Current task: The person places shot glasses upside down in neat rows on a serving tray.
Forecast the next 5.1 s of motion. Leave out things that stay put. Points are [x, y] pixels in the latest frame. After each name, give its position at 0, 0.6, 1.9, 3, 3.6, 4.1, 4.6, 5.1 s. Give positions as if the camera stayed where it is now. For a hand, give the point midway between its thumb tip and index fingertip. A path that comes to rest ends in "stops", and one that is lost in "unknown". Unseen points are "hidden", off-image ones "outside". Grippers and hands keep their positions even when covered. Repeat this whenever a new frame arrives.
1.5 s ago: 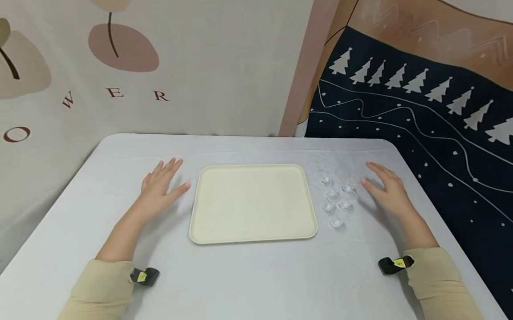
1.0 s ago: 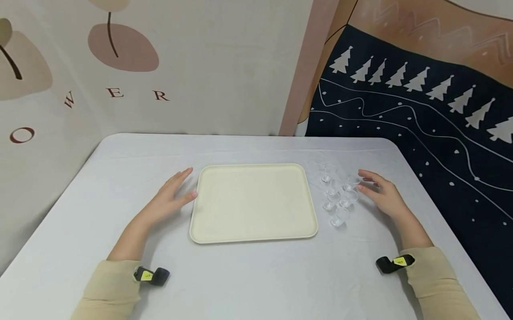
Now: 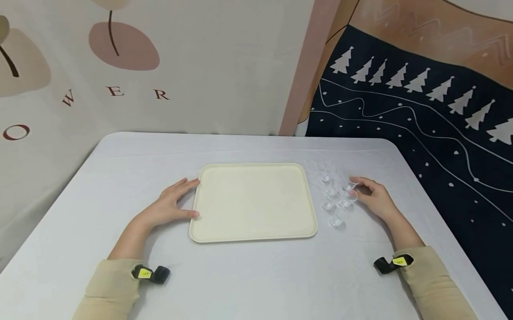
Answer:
clear shot glass: [350, 184] [351, 185] [355, 181] [308, 180] [269, 184] [250, 185] [237, 186] [222, 186]
right hand: [345, 185] [345, 187] [349, 181] [298, 186] [264, 187] [244, 184] [227, 182] [210, 181]

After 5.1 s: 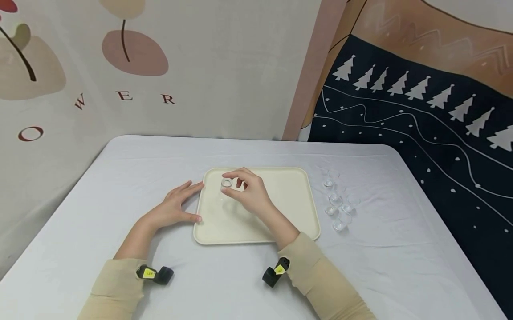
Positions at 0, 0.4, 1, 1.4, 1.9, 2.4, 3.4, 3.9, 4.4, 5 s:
clear shot glass: [227, 188] [216, 188] [212, 193] stops
right hand: [215, 183] [204, 184] [199, 189] [201, 189] [208, 189] [226, 193] [290, 208] [325, 213] [338, 215] [336, 219]

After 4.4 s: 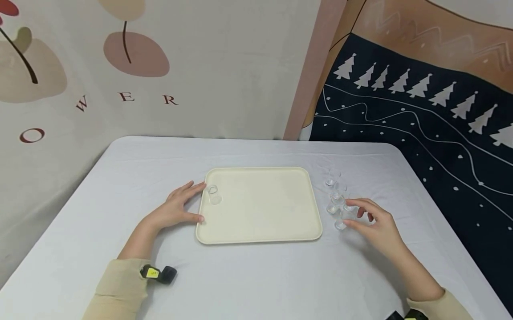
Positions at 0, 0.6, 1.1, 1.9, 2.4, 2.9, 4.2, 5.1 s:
clear shot glass: [343, 221] [343, 220] [344, 221] [345, 221] [344, 221] [337, 214] [292, 190] [259, 182]
right hand: [340, 213] [338, 218] [337, 223] [336, 226] [334, 227] [326, 219] [288, 188] [251, 178]

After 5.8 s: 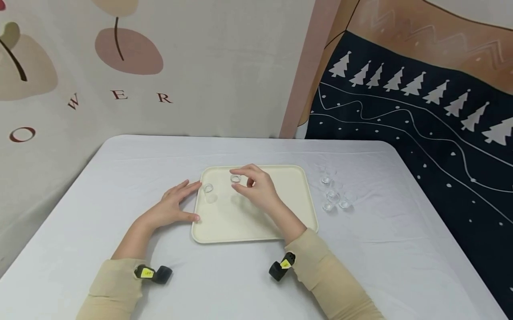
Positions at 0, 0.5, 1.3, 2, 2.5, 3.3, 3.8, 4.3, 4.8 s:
clear shot glass: [236, 184] [227, 190] stops
right hand: [224, 179] [216, 185] [217, 186] [235, 185] [262, 182] [315, 191] [338, 192] [345, 193] [340, 199]

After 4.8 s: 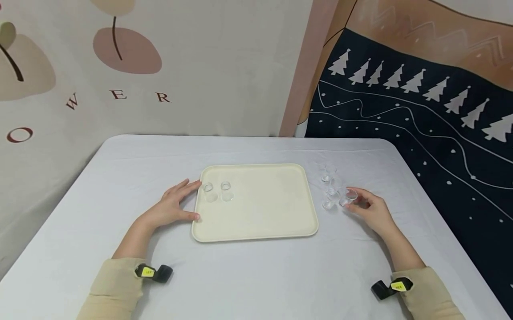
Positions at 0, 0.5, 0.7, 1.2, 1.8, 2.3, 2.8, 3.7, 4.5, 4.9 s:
clear shot glass: [348, 199] [348, 201] [347, 201] [350, 198] [347, 195] [336, 193] [320, 189] [289, 180] [261, 180] [250, 185]
right hand: [340, 197] [339, 202] [339, 202] [343, 200] [342, 195] [331, 196] [312, 190] [284, 178] [254, 174] [239, 178]

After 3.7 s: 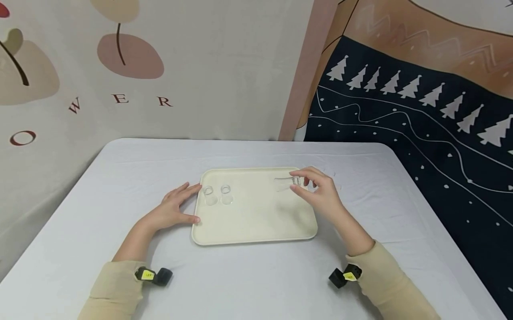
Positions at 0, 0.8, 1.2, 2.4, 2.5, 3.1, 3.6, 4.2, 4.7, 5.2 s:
clear shot glass: [288, 182] [261, 182] [250, 187] [243, 192] stops
right hand: [284, 181] [253, 177] [239, 181] [232, 187] [233, 187] [258, 188] [288, 192] [321, 197] [330, 198] [329, 202]

